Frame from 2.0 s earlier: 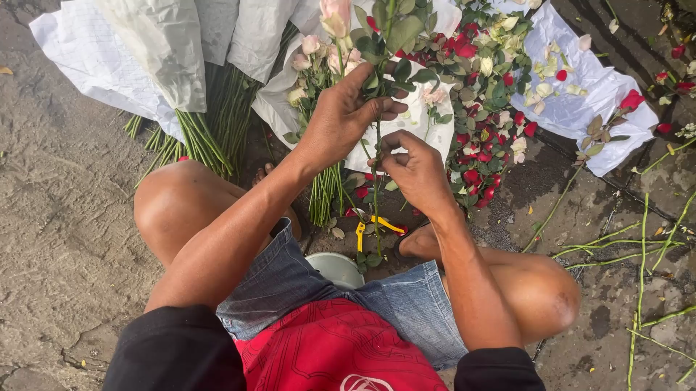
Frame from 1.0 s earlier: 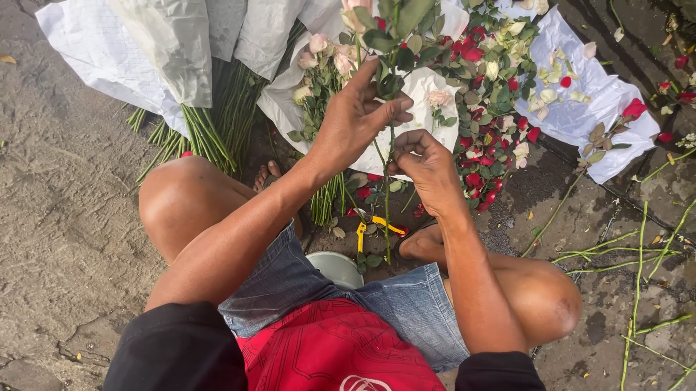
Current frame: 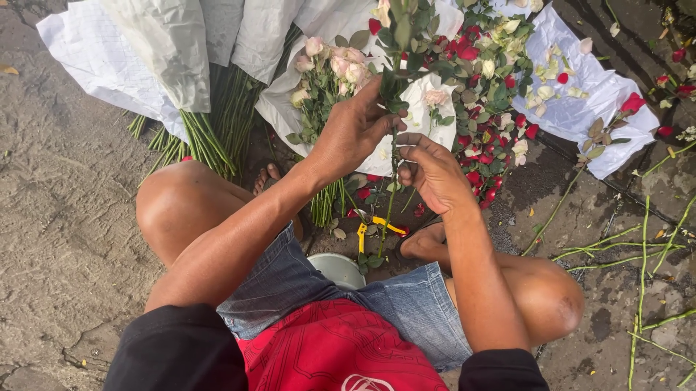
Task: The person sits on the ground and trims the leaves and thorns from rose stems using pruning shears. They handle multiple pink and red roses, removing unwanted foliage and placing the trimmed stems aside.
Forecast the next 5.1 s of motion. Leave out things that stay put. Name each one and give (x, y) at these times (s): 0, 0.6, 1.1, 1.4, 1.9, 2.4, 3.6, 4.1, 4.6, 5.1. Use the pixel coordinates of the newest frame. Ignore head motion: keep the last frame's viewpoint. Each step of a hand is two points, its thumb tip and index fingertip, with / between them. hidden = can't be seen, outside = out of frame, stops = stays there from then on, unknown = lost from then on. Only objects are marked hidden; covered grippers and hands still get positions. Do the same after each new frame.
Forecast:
long-stemmed pale pink rose: (394, 96) (380, 89) (376, 93) (377, 93) (375, 98) (380, 101) (386, 103) (391, 102) (390, 114) (390, 114)
shorter pale pink rose: (386, 109) (341, 112) (337, 119) (339, 125) (341, 122) (349, 119) (351, 118) (354, 117) (365, 124) (368, 120)
left hand: (393, 117)/(403, 82) (389, 107)/(382, 78) (384, 106)/(370, 61) (385, 113)/(376, 66) (383, 120)/(378, 74) (389, 121)/(384, 83) (395, 121)/(390, 82) (393, 127)/(393, 85) (398, 129)/(392, 98) (400, 139)/(396, 109)
right hand: (404, 152)/(397, 141) (384, 158)/(397, 145) (376, 158)/(367, 144) (376, 161)/(372, 158) (392, 148)/(384, 151) (390, 150)/(376, 142) (393, 152)/(383, 152) (394, 148)/(384, 149) (389, 151)/(385, 151) (402, 135)/(390, 133)

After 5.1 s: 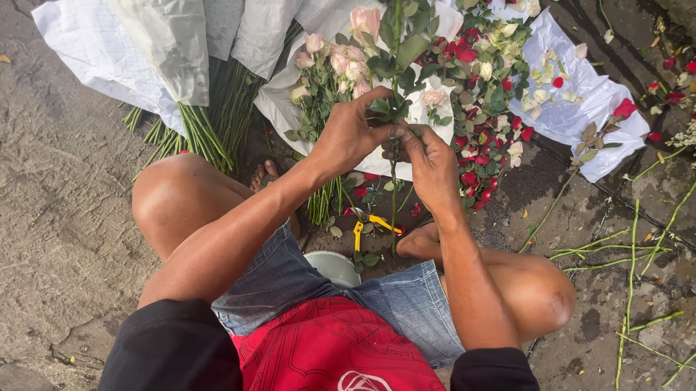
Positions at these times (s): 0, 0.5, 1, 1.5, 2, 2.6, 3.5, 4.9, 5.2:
long-stemmed pale pink rose: (394, 109) (400, 110) (398, 102) (398, 100) (407, 96) (407, 89) (389, 98) (387, 126) (391, 166)
shorter pale pink rose: (372, 114) (373, 127) (374, 131) (367, 130) (369, 129) (372, 128) (379, 145) (442, 134) (431, 137)
left hand: (404, 134)/(401, 104) (403, 119)/(402, 98) (398, 124)/(397, 93) (397, 119)/(397, 108) (402, 121)/(411, 112) (390, 94)/(393, 99) (371, 85)/(372, 93) (359, 102)/(359, 100) (322, 121)/(320, 119)
right hand: (406, 130)/(393, 129) (418, 132)/(404, 132) (412, 139)/(409, 132) (413, 132)/(403, 127) (418, 134)/(403, 129) (418, 139)/(406, 133) (411, 138)/(399, 128) (397, 134)/(400, 127) (400, 171)/(389, 163)

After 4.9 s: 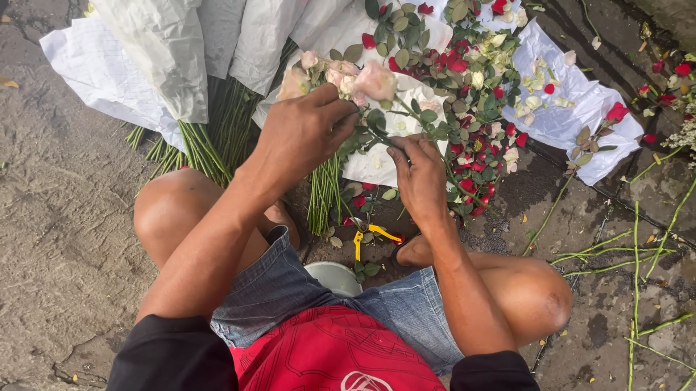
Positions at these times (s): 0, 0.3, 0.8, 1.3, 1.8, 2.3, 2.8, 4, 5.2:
long-stemmed pale pink rose: (378, 138) (384, 176) (435, 139) (446, 136) (424, 138) (436, 118) (424, 116) (420, 120) (405, 126)
shorter pale pink rose: (433, 143) (421, 147) (433, 137) (427, 132) (428, 146) (383, 152) (383, 150) (380, 161) (369, 171)
left hand: (350, 116)/(350, 114) (316, 135)/(314, 133) (340, 160)/(345, 164) (289, 160)/(289, 166) (296, 113)/(281, 109) (409, 143)/(411, 121) (413, 109)/(415, 101) (432, 121)/(420, 114) (419, 121)/(405, 114)
right hand: (389, 145)/(392, 138) (393, 180)/(382, 173) (428, 150)/(420, 145) (447, 151)/(436, 148) (432, 155)/(418, 159) (438, 133)/(422, 132) (427, 137)/(426, 131) (427, 126)/(418, 127) (406, 132)/(401, 135)

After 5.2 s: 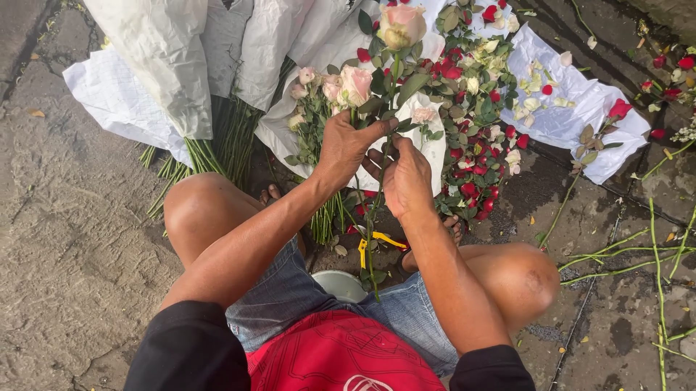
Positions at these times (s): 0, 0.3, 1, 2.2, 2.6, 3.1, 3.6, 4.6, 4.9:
long-stemmed pale pink rose: (389, 128) (372, 118) (434, 108) (428, 112) (392, 111) (352, 142) (370, 162) stops
shorter pale pink rose: (357, 172) (354, 158) (395, 148) (398, 151) (384, 173) (345, 206) (369, 210) (343, 221) (340, 222)
left hand: (400, 121)/(388, 116) (381, 94)/(365, 110) (354, 107)/(368, 90) (398, 159)/(400, 143) (337, 80)/(357, 68) (359, 95)/(368, 106) (392, 123)/(400, 129) (392, 128)/(399, 143) (394, 128)/(398, 147)
right hand: (392, 134)/(388, 137) (398, 132)/(382, 136) (428, 132)/(419, 124) (423, 141)/(409, 142) (396, 154)/(380, 160) (420, 132)/(410, 118) (402, 130)/(408, 119) (410, 129)/(413, 110) (404, 129)/(409, 119)

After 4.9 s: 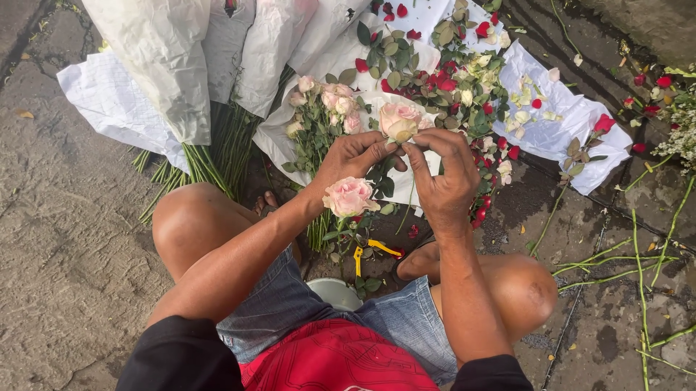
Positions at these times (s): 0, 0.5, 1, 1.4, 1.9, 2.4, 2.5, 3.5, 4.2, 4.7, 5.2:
long-stemmed pale pink rose: (378, 177) (377, 179) (376, 181) (377, 179) (380, 174) (380, 173) (380, 175) (349, 153) (391, 124) (355, 134) (382, 139)
shorter pale pink rose: (346, 231) (341, 233) (339, 234) (335, 228) (374, 203) (375, 186) (381, 181) (398, 173) (385, 178) (375, 190) (380, 182)
left hand: (401, 140)/(404, 158) (399, 138)/(401, 159) (399, 141)/(399, 161) (390, 137)/(398, 151) (397, 143)/(398, 138) (401, 142)/(398, 138) (395, 140)/(393, 138) (330, 91)/(335, 90) (391, 146)/(390, 147) (384, 147)/(376, 151) (378, 136)/(383, 147)
right hand: (410, 141)/(416, 132) (409, 144)/(416, 134) (410, 147)/(407, 143) (444, 145)/(437, 143) (460, 143)/(452, 134) (412, 146)/(426, 138) (415, 147)/(424, 144) (399, 157)/(383, 147) (380, 164)/(379, 153) (381, 151)/(394, 138) (424, 150)/(418, 144)

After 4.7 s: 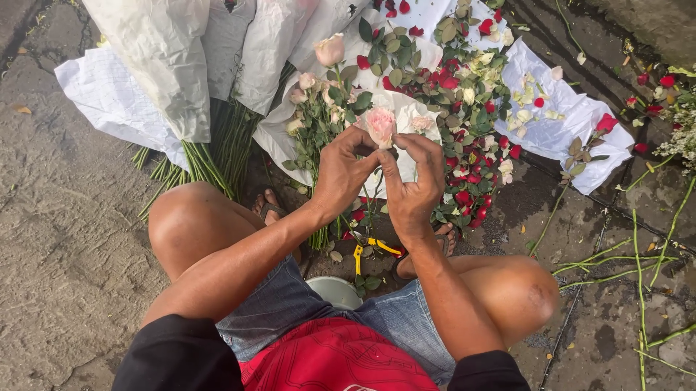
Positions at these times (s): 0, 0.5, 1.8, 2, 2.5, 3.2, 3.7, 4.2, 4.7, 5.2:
long-stemmed pale pink rose: (357, 133) (384, 138) (436, 163) (411, 125) (408, 133) (406, 172) stops
shorter pale pink rose: (376, 190) (381, 182) (367, 189) (364, 169) (384, 165) (388, 188) stops
large-bloomed pale pink rose: hidden hidden hidden hidden hidden (322, 156) (337, 149) (346, 161) (388, 172) (377, 158)
left hand: (386, 147)/(378, 151) (380, 136)/(385, 146) (373, 130)/(384, 134) (345, 108)/(356, 111) (346, 129)/(342, 127) (325, 165)/(319, 163) (331, 168)/(335, 167) (332, 105)/(340, 103) (388, 119)/(390, 126) (386, 96)/(389, 105)
right hand: (383, 151)/(396, 138) (426, 150)/(420, 144) (437, 141)/(440, 130) (433, 152)/(444, 140) (391, 181)/(385, 180) (373, 203)/(380, 199) (329, 196)/(327, 187) (351, 225)/(342, 214) (404, 179)/(383, 180) (402, 177)/(392, 166)

